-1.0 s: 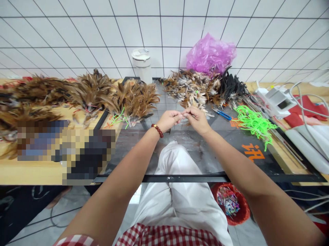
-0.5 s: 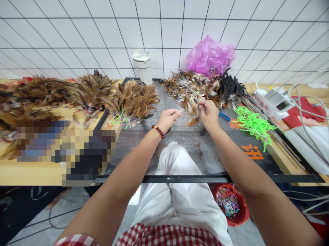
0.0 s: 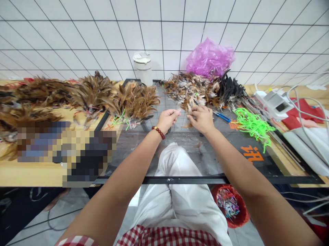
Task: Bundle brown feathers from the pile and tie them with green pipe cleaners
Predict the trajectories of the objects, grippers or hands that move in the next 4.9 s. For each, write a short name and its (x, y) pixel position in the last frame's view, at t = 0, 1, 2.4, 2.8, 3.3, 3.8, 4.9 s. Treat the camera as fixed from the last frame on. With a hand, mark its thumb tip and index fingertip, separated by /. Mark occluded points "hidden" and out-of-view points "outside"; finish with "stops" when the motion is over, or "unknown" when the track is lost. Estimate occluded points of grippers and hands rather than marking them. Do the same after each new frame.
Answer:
left hand: (181, 111)/(180, 116) (181, 108)/(178, 114) (177, 106)/(176, 112) (177, 106)/(177, 112) (175, 106)/(175, 111) (187, 115)/(185, 120) (178, 107)/(177, 113)
right hand: (189, 116)/(189, 116) (184, 114)/(183, 111) (186, 123)/(186, 124) (191, 110)/(192, 105) (192, 127)/(193, 127) (191, 117)/(187, 115) (188, 129)/(190, 129)

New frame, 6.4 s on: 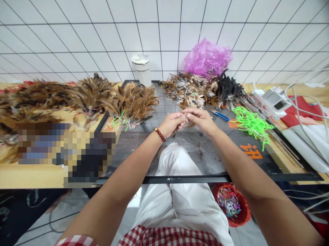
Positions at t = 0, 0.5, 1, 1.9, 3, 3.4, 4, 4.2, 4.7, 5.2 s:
small bunch of brown feathers: (180, 122) (182, 121) (174, 120) (175, 118) (177, 119) (177, 119) (177, 119) (178, 119) (181, 121) (180, 123)
left hand: (189, 116)/(186, 122) (192, 117)/(186, 122) (179, 108)/(178, 113) (182, 110)/(181, 114) (183, 109)/(182, 114) (184, 110)/(182, 115) (183, 111)/(182, 114) (184, 112)/(184, 115) (188, 114)/(187, 117) (188, 115)/(186, 120)
right hand: (186, 116)/(182, 113) (186, 113)/(186, 115) (200, 123)/(194, 121) (191, 109)/(190, 110) (188, 111)/(187, 113) (189, 110)/(188, 112) (192, 112)/(192, 114) (186, 116)/(185, 118) (187, 112)/(184, 114) (189, 110)/(186, 110)

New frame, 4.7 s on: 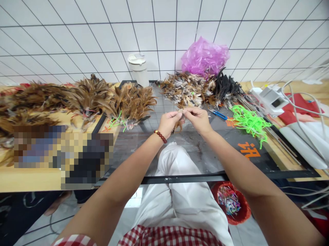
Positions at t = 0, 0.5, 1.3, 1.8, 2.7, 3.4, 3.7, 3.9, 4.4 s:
small bunch of brown feathers: (178, 121) (177, 122) (177, 124) (168, 118) (174, 120) (176, 121) (177, 122) (177, 122) (179, 123)
left hand: (185, 113)/(184, 117) (185, 114)/(183, 120) (187, 116)/(184, 121) (173, 103)/(172, 109) (178, 109)/(178, 112) (182, 111)/(182, 116) (184, 113)/(182, 121) (184, 113)/(183, 118) (187, 113)/(187, 120)
right hand: (183, 111)/(181, 114) (185, 109)/(183, 109) (183, 115)/(181, 114) (185, 113)/(183, 111) (178, 116)/(182, 119) (182, 112)/(183, 115) stops

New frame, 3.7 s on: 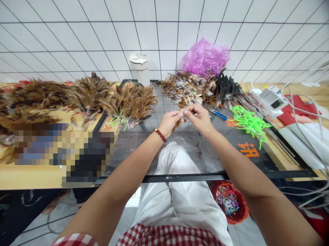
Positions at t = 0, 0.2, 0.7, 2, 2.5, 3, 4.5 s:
small bunch of brown feathers: (178, 121) (178, 121) (180, 123) (176, 121) (179, 123) (177, 121) (171, 119)
left hand: (185, 112)/(184, 120) (185, 113)/(184, 117) (188, 113)/(188, 120) (182, 109)/(180, 116) (186, 112)/(185, 117) (182, 109)/(180, 116) (172, 105)/(173, 111)
right hand: (184, 112)/(185, 114) (185, 110)/(186, 111) (186, 111)/(186, 115) (201, 101)/(200, 107) (186, 112)/(187, 115) (192, 110)/(190, 110) (185, 120)/(185, 121)

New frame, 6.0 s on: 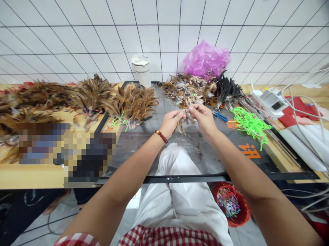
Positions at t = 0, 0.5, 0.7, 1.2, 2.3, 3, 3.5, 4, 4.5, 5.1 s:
left hand: (186, 112)/(185, 118) (180, 109)/(181, 114) (183, 111)/(183, 116) (184, 113)/(184, 118) (187, 113)/(186, 119) (188, 113)/(188, 118) (188, 113)/(186, 119) (188, 113)/(187, 119) (191, 115)/(190, 121) (190, 116)/(188, 121)

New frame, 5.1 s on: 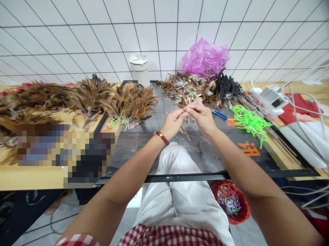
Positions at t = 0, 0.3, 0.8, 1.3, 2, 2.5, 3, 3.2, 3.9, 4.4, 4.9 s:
small bunch of brown feathers: (181, 120) (171, 116) (165, 118) (166, 117) (174, 118) (173, 120) (172, 120) (174, 119) (174, 120) (175, 121) (178, 122)
left hand: (189, 114)/(187, 120) (176, 105)/(176, 110) (164, 103)/(166, 110) (165, 105)/(168, 111) (177, 109)/(180, 110) (172, 106)/(173, 112) (170, 106)/(171, 111) (172, 107)/(173, 112) (175, 109)/(177, 114) (180, 115)/(182, 117) (181, 115)/(183, 120)
right hand: (186, 110)/(184, 111) (182, 117)/(179, 117) (184, 123)/(185, 124) (185, 120)/(185, 121) (179, 113)/(181, 119) (191, 125)/(186, 126) (188, 117)/(190, 120) (187, 110)/(189, 114) (179, 116)/(181, 114) (178, 119)/(176, 115) (185, 109)/(186, 113)

